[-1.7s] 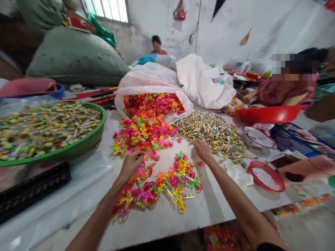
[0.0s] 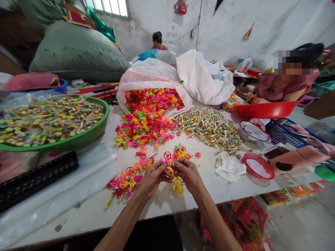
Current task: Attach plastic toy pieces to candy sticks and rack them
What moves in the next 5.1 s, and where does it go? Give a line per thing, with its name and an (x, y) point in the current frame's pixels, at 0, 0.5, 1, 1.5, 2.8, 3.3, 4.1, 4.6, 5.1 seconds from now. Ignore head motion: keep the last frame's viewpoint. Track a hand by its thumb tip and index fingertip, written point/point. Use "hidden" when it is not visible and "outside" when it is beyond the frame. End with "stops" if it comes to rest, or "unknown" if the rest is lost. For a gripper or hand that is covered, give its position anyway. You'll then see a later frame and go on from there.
pink plastic toy bicycle: hidden hidden hidden hidden hidden hidden hidden (153, 131) (154, 155)
left hand: (168, 164)/(171, 167) (170, 168)/(174, 173) (165, 166)/(168, 168) (166, 170)/(169, 174) (166, 161)/(164, 158) (169, 168)/(168, 165) (160, 151)/(163, 148) (156, 133)/(155, 131) (159, 155)/(158, 153)
right hand: (176, 163)/(176, 163) (174, 164)/(176, 169) (171, 160)/(173, 165) (169, 166)/(171, 171) (179, 162)/(179, 158) (177, 165)/(176, 168) (179, 153)/(178, 156) (225, 154)/(224, 155) (203, 152)/(200, 149)

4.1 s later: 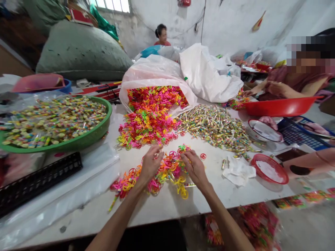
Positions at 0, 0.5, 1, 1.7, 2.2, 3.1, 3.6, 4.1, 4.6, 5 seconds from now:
pink plastic toy bicycle: hidden (156, 131) (157, 157) (166, 166) (170, 171) hidden hidden hidden hidden hidden
candy stick: hidden hidden (209, 152) (175, 171) (177, 174) hidden hidden hidden hidden hidden
pink plastic toy bicycle: hidden hidden hidden hidden hidden hidden hidden hidden (160, 137) (155, 155)
left hand: (164, 153)/(166, 149) (159, 133)/(159, 131) (162, 158)/(161, 155) (169, 173)/(169, 160) (174, 176)/(175, 165) (160, 156)/(162, 151) (167, 150)/(167, 150) (175, 139)/(178, 135) (168, 135)/(164, 136) (161, 155)/(160, 154)
right hand: (184, 156)/(182, 159) (234, 157)/(231, 157) (209, 154)/(206, 151) (177, 171)/(174, 171) (180, 174)/(178, 172) (178, 143)/(178, 141) (179, 152)/(180, 151) (182, 135)/(179, 133) (193, 136)/(194, 133) (196, 140)/(195, 141)

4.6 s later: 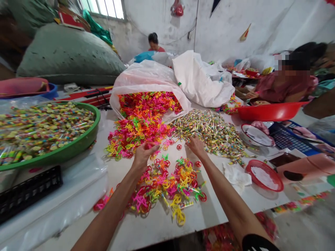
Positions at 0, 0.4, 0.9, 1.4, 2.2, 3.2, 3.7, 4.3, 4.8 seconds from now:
pink plastic toy bicycle: (152, 146) (145, 168) (147, 176) (150, 182) (163, 181) (161, 184) hidden hidden hidden
candy stick: hidden hidden (171, 175) (160, 186) (173, 180) (169, 186) hidden hidden hidden
left hand: (159, 145)/(155, 146) (152, 167)/(151, 166) (156, 177)/(152, 174) (158, 182)/(153, 177) (162, 182)/(160, 179) (163, 182)/(160, 180) (163, 182)/(164, 178) (172, 163)/(171, 150) (170, 166)/(171, 160)
right hand: (187, 142)/(189, 139) (191, 147)/(189, 148) (175, 172)/(174, 167) (166, 188)/(165, 180) (176, 179)/(175, 177) (171, 188)/(168, 187) (174, 156)/(168, 154) (186, 161)/(186, 159) (187, 161)/(187, 158)

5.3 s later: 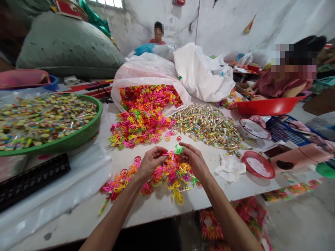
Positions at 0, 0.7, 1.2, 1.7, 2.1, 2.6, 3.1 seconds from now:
green plastic toy bicycle: (178, 150) (176, 153) (173, 150) (169, 150) (170, 149) (177, 155) (177, 154)
left hand: (169, 156)/(167, 152) (170, 157)/(169, 154) (168, 155)/(168, 152) (169, 159)/(167, 152) stops
right hand: (183, 150)/(180, 145) (175, 154)/(177, 148) (175, 156)/(176, 150) (174, 159)/(174, 155) (174, 160)/(175, 158) (173, 158)/(174, 156) (174, 155)/(177, 155)

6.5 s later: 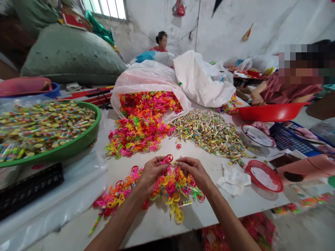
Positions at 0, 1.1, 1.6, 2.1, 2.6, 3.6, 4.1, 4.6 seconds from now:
pink plastic toy bicycle: (166, 161) (170, 174) (162, 170) hidden hidden hidden hidden hidden
candy stick: (178, 162) (178, 172) hidden hidden hidden hidden hidden hidden
pink plastic toy bicycle: hidden hidden hidden (154, 141) (159, 158) (161, 165) hidden hidden
candy stick: hidden hidden hidden (177, 139) (171, 158) (174, 166) hidden hidden
left hand: (170, 165)/(167, 158) (173, 180)/(170, 171) (165, 158)/(166, 152) (157, 149)/(161, 143) (163, 160)/(161, 158) (168, 171)/(167, 168) (158, 143)/(159, 143) (159, 145)/(158, 145)
right hand: (179, 163)/(176, 164) (179, 173)/(184, 180) (181, 161)/(181, 167) (181, 140)/(179, 136) (174, 156)/(176, 153) (173, 173)/(176, 168) (178, 139)/(178, 139) (179, 143)/(178, 143)

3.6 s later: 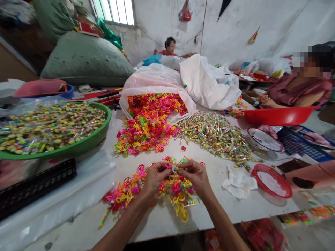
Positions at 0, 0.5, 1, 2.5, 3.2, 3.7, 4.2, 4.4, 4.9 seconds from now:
yellow plastic toy bicycle: hidden hidden (160, 141) (174, 179) (175, 177) (172, 165) hidden hidden hidden
candy stick: hidden (181, 141) (183, 142) (180, 174) (181, 173) (180, 164) hidden hidden hidden
yellow plastic toy bicycle: hidden hidden hidden hidden hidden hidden (176, 140) (173, 138) (172, 165)
candy stick: hidden hidden hidden hidden hidden hidden hidden (190, 142) (178, 165)
left hand: (174, 170)/(173, 167) (164, 143)/(165, 144) (165, 145)/(164, 145) (173, 180)/(173, 168) (175, 177)/(177, 167) (173, 169)/(173, 162) (178, 145)/(181, 143) (177, 142)/(177, 142) (174, 166)/(174, 164)
right hand: (179, 171)/(182, 168) (183, 140)/(183, 140) (184, 143)/(183, 144) (182, 173)/(179, 175) (183, 168)/(182, 173) (181, 162)/(183, 170) (186, 143)/(184, 143) (189, 144)/(189, 145) (180, 163)/(178, 161)

